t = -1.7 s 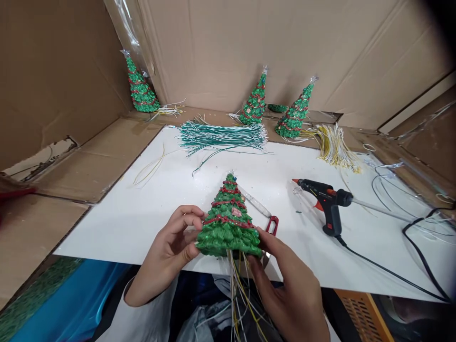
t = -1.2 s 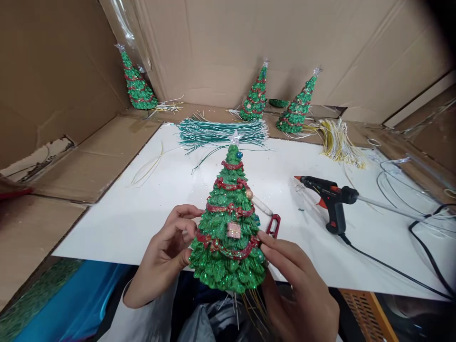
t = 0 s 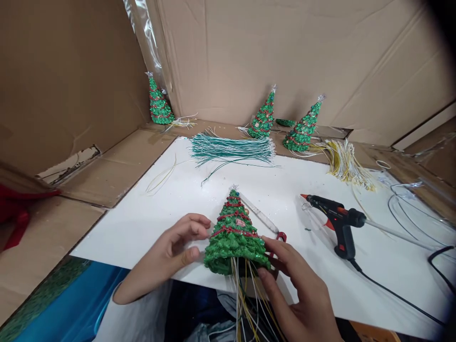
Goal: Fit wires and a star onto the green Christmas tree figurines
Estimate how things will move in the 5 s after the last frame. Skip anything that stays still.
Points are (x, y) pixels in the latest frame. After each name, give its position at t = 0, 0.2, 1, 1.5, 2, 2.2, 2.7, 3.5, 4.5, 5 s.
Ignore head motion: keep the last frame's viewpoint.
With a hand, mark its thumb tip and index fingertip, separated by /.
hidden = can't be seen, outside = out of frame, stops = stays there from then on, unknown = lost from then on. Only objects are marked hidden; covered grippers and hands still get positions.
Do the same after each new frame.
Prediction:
green Christmas tree figurine: (235, 236) (237, 239) (241, 238) (241, 238) (235, 235) (234, 235) (233, 238) (235, 248) (236, 237) (235, 242)
yellow and white LED wire: (160, 176) (160, 176) (223, 78) (250, 177) (241, 164) (237, 162) (236, 159) (236, 193) hidden hidden
left hand: (202, 244)/(205, 239) (181, 197)/(178, 198) (239, 134)/(233, 140) (258, 177)/(255, 185) (256, 180)/(251, 185) (256, 182)/(250, 185) (265, 198)/(256, 200) (261, 247)/(253, 244) (248, 258)/(252, 217) (252, 268)/(256, 237)
right hand: (266, 270)/(263, 241) (272, 276)/(271, 244) (326, 266)/(305, 224) (289, 265)/(279, 234) (259, 264)/(256, 246) (257, 265)/(257, 250) (256, 268)/(258, 255) (245, 284)/(253, 270) unknown

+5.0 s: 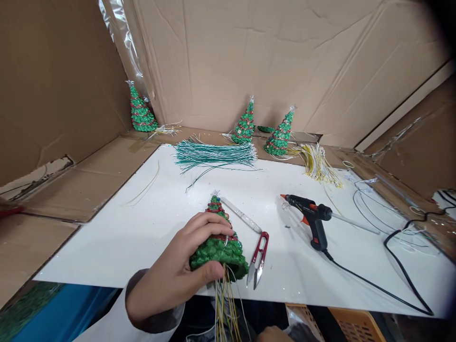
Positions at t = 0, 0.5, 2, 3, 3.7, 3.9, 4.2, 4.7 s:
green Christmas tree figurine: (217, 245) (218, 245) (217, 263) (214, 249) (214, 250) stops
black and orange hot glue gun: (311, 211) (311, 211) (311, 211) (311, 211) (331, 213) (341, 252) (312, 256) (308, 256)
left hand: (231, 268)/(237, 239) (231, 248)/(237, 242) (222, 232)/(227, 245) (230, 269)/(232, 247) (231, 277)/(230, 243) (232, 274)/(227, 238) (234, 276)/(229, 243) (233, 273)/(229, 243)

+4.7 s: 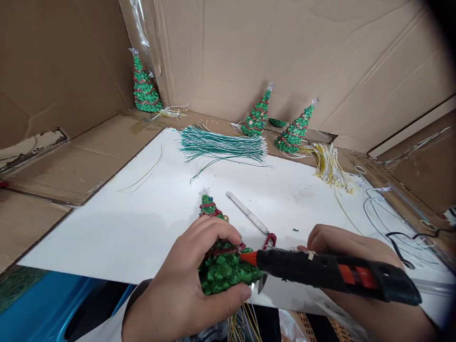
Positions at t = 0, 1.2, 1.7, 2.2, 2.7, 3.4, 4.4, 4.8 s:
green Christmas tree figurine: (219, 255) (221, 255) (221, 255) (222, 254) (227, 253) (229, 253) stops
black and orange hot glue gun: (335, 273) (340, 283) (333, 233) (331, 226) (302, 242) stops
left hand: (243, 280)/(242, 247) (242, 279)/(242, 248) (242, 279)/(244, 251) (236, 272)/(242, 253) (236, 270)/(246, 251) (231, 268)/(245, 254) (236, 270)/(247, 257) (237, 269)/(248, 258)
right hand: (308, 254)/(325, 274) (315, 266)/(327, 284) (308, 231)/(317, 240) (316, 231)/(323, 242) (275, 293)/(280, 310) (244, 280)/(238, 280) (245, 279)/(239, 308) (243, 278)/(238, 307)

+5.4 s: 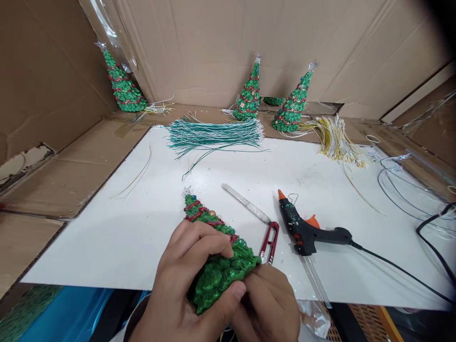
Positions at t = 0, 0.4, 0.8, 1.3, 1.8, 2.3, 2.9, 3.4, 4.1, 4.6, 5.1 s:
left hand: (231, 271)/(236, 258) (240, 269)/(236, 249) (236, 269)/(232, 252) (230, 271)/(233, 259) (231, 269)/(232, 261) (230, 267)/(232, 245) (233, 268)/(234, 249) (230, 269)/(231, 256) stops
right hand: (231, 286)/(232, 308) (230, 288)/(233, 308) (233, 288)/(235, 312) (234, 291)/(238, 315) (238, 289)/(241, 321) (230, 282)/(242, 308) (232, 275)/(240, 304) (233, 275)/(240, 302) (231, 275)/(242, 306) (232, 275)/(243, 306) (235, 278)/(246, 314)

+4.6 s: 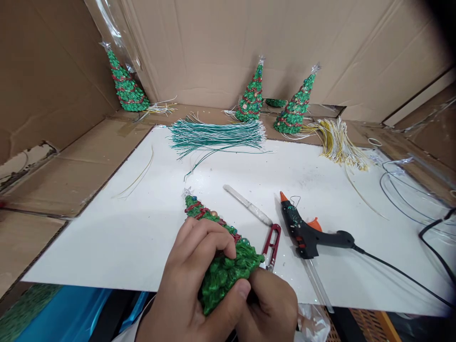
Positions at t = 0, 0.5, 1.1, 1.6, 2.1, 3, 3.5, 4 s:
green Christmas tree figurine: (221, 258) (220, 259) (221, 259) (219, 258) (208, 256) (221, 248) stops
yellow and white LED wire: (141, 175) (141, 175) (141, 175) (141, 175) (141, 175) (141, 175) (132, 179) (136, 191)
left hand: (232, 271)/(232, 263) (234, 270)/(234, 261) (233, 271)/(232, 265) (233, 274)/(234, 253) (205, 286)/(195, 262) (202, 291)/(206, 243) (126, 193)/(127, 205) (137, 200)/(131, 212)
right hand: (235, 278)/(246, 309) (237, 280)/(249, 317) (233, 280)/(245, 311) (236, 280)/(238, 305) (252, 276)/(250, 250) (254, 282)/(251, 266) (268, 287)/(267, 263) unknown

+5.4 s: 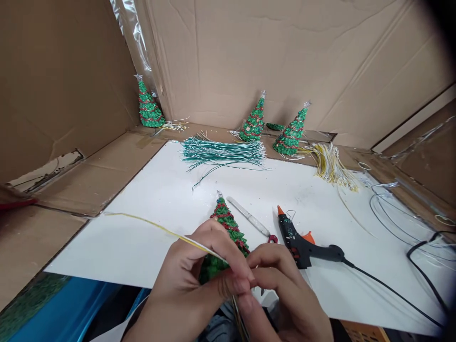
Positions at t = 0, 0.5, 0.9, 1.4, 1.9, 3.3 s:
green Christmas tree figurine: (225, 237) (227, 248) (229, 248) stops
yellow and white LED wire: (175, 234) (148, 205) (143, 203) (135, 205) (123, 217) (150, 223)
left hand: (257, 281)/(247, 288) (231, 231)/(224, 241) (228, 232)/(228, 243) (235, 233)/(233, 244) (230, 238)/(231, 249) (244, 250)/(233, 269)
right hand: (243, 292)/(241, 283) (253, 273)/(248, 278) (266, 265)/(261, 271) (267, 264)/(264, 273) (263, 282)/(259, 285) (229, 277)/(218, 262)

